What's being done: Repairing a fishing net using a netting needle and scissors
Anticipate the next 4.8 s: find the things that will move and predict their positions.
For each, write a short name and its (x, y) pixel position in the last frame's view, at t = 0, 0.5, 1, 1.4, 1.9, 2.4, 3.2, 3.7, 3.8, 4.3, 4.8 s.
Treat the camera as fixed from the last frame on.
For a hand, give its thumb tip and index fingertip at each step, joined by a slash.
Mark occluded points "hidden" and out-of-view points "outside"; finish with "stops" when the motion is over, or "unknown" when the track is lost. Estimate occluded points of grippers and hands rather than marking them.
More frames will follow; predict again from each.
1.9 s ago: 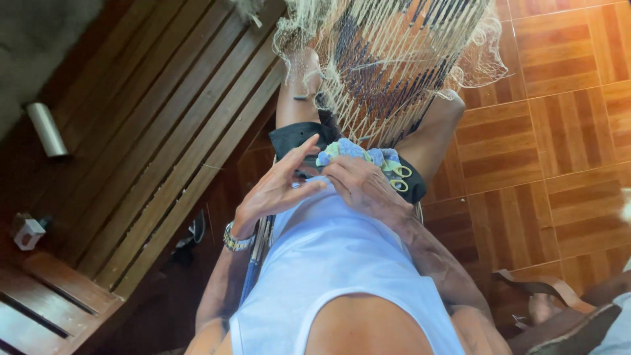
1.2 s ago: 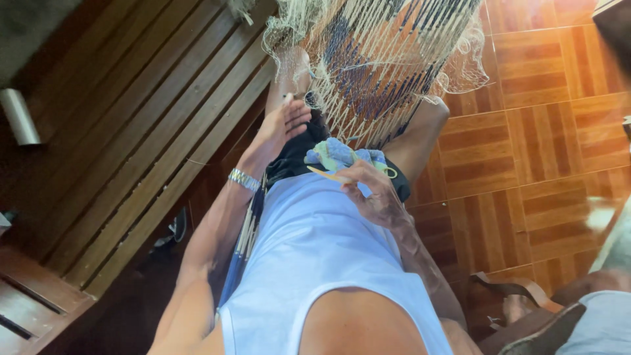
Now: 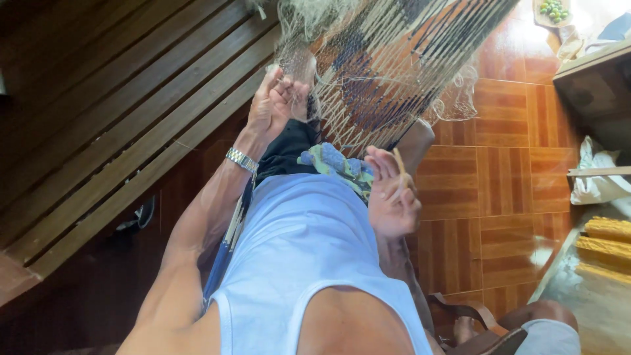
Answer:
yellow netting needle: (401, 172) (429, 150) (387, 142) (354, 149) (332, 167) (300, 176) (298, 180) (304, 172) (303, 172) (345, 165) (358, 164)
white mesh fishing net: (305, 41) (296, 66) (287, 71) (299, 71) (294, 71) (282, 70) (295, 77) (282, 78) (282, 78) (272, 80) (274, 81)
left hand: (278, 68)/(280, 73) (279, 109)/(276, 111) (265, 104)/(269, 116) (278, 119)/(281, 113) (271, 114)/(274, 123) (295, 134)/(268, 130) (294, 128)/(266, 131) (274, 124)/(256, 133) (274, 126)/(256, 135) (257, 125)/(249, 136) (256, 126)/(247, 134)
right hand: (406, 191)/(383, 201) (428, 162)/(406, 183) (385, 157)/(364, 156) (357, 162)/(342, 156) (334, 176)/(321, 177) (304, 181)/(296, 180) (308, 185)/(302, 187) (308, 179)/(302, 181) (306, 178)/(298, 179) (342, 178)/(334, 159) (352, 178)/(342, 161)

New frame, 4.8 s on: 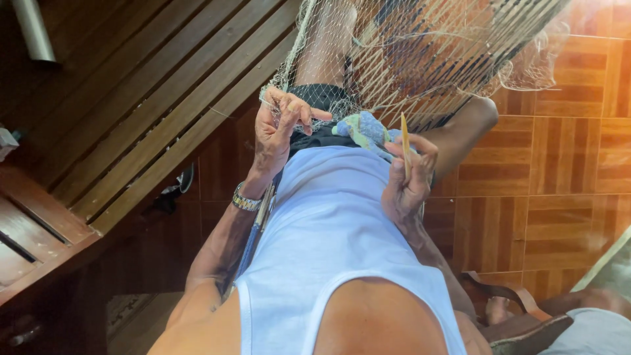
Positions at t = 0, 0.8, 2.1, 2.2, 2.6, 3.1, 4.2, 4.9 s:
yellow netting needle: (406, 148) (372, 142) (397, 159) (380, 174) (409, 193) (381, 165) (308, 125) (306, 131)
white mesh fishing net: (319, 57) (319, 62) (317, 57) (317, 56) (314, 60) (318, 60) (329, 55) (324, 72)
left hand: (295, 104)/(285, 113) (293, 102)/(288, 112) (287, 93)/(283, 106) (286, 94)/(282, 106) (279, 91)/(277, 104) (286, 93)/(284, 105) (300, 102)/(296, 110) (297, 101)/(289, 111)
right hand: (399, 163)/(388, 144) (372, 154)/(363, 141) (401, 170)/(401, 165) (385, 176)/(385, 178) (404, 199)/(409, 207) (388, 168)/(375, 168) (318, 148)/(313, 129) (414, 171)/(407, 159)

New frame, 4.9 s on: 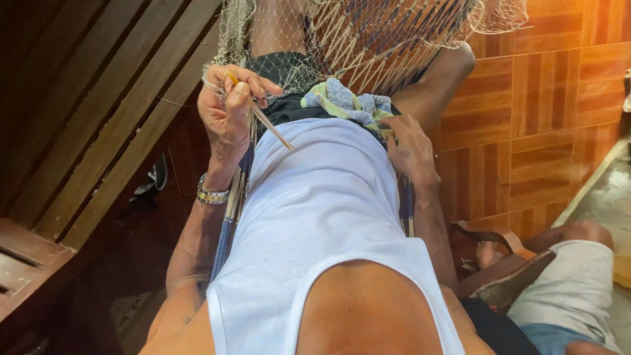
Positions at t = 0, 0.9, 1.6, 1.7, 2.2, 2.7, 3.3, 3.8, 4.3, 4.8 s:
yellow netting needle: (260, 114) (253, 121) (242, 127) (242, 125) (238, 124) stops
scissors with yellow-green handles: (382, 127) (383, 154) (289, 129) (276, 121) (259, 99) (262, 86) (268, 83) (272, 79) (285, 74) (292, 69)
white mesh fishing net: (268, 41) (253, 43) (237, 55) (234, 52) (225, 47) (221, 51) (224, 52) (220, 48) stops
left hand: (243, 82)/(236, 94) (235, 87)/(229, 98) (229, 94)/(221, 106) (231, 92)/(221, 105) (227, 90)/(220, 105) stops
right hand: (391, 136)/(382, 125) (401, 162)/(406, 149) (368, 106)/(360, 72) (354, 98)/(348, 62) (334, 73)/(311, 46) (328, 66)/(307, 39) (328, 65)/(307, 41) (327, 62)/(304, 37) (331, 59)/(307, 40) (332, 59)/(312, 42)

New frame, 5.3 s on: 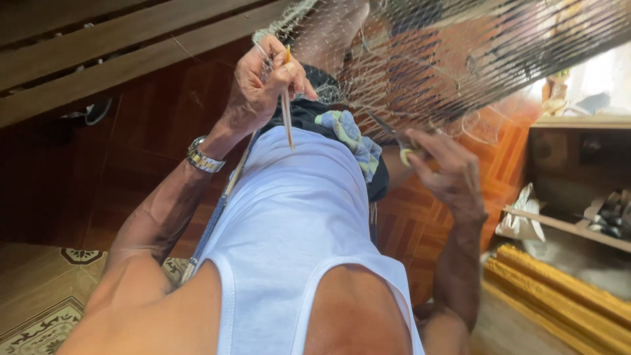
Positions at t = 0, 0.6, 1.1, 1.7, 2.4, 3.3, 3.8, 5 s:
yellow netting needle: (286, 99) (303, 111) (300, 108) (364, 138) (469, 163) (504, 193) (372, 144) (329, 125)
scissors with yellow-green handles: (397, 137) (363, 169) (371, 171) stops
white mesh fishing net: (321, 37) (339, 46) (344, 38) (338, 41) (344, 42) (346, 41) (350, 42) (349, 49)
left hand: (292, 64)/(279, 73) (310, 77)/(297, 84) (309, 78)/(299, 88) (291, 64)/(283, 74) (296, 64)/(289, 73) (302, 69)/(295, 79) (301, 72)/(294, 81) (309, 81)/(302, 90)
right hand: (406, 154)/(408, 132) (370, 167)/(375, 152) (287, 137)/(303, 127) (360, 148)/(354, 140) (461, 168)/(453, 148) (518, 198)/(528, 186) (374, 153)/(369, 144) (334, 139)/(328, 132)

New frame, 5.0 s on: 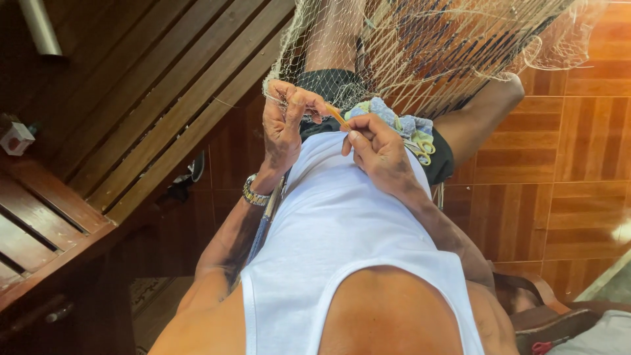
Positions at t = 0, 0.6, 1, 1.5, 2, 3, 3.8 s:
yellow netting needle: (343, 123) (343, 119) (331, 126) (326, 121) (345, 112) (344, 113) (545, 116)
white mesh fishing net: (323, 49) (328, 49) (333, 45) (331, 43) (333, 49) (339, 47) (321, 49)
left hand: (297, 95)/(296, 104) (295, 97)/(294, 107) (307, 95)/(306, 107) (301, 91)/(300, 103) (309, 102)/(302, 104) (346, 127)/(340, 117) (290, 96)/(295, 100)
right hand: (352, 134)/(344, 130) (354, 124)/(346, 117) (334, 131)/(335, 116) (332, 119)/(323, 109) (358, 106)/(349, 103) (342, 107)/(345, 92) (582, 104)/(569, 101)

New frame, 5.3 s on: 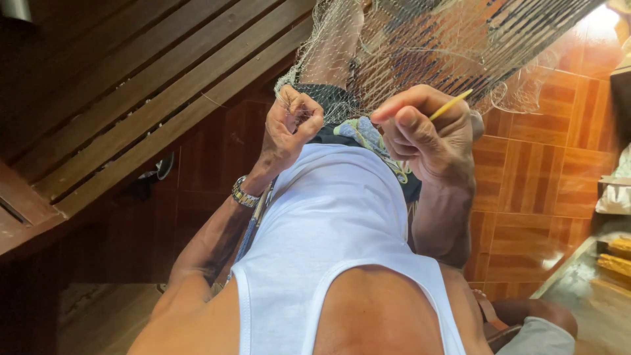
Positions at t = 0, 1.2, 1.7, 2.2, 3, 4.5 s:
yellow netting needle: (437, 113) (352, 128) (346, 122) (347, 133) (475, 178) (425, 181)
white mesh fishing net: (328, 57) (319, 50) (327, 46) (335, 46) (325, 59) (321, 61)
left hand: (322, 117)/(299, 117) (316, 102)/(299, 121) (321, 106)/(304, 124) (328, 113)/(307, 128) (309, 109)/(307, 120) (308, 110)/(310, 126)
right hand: (405, 114)/(380, 117) (357, 129)/(341, 115) (346, 124)/(335, 114) (342, 129)/(332, 118) (495, 173)/(470, 152) (429, 178)/(409, 186)

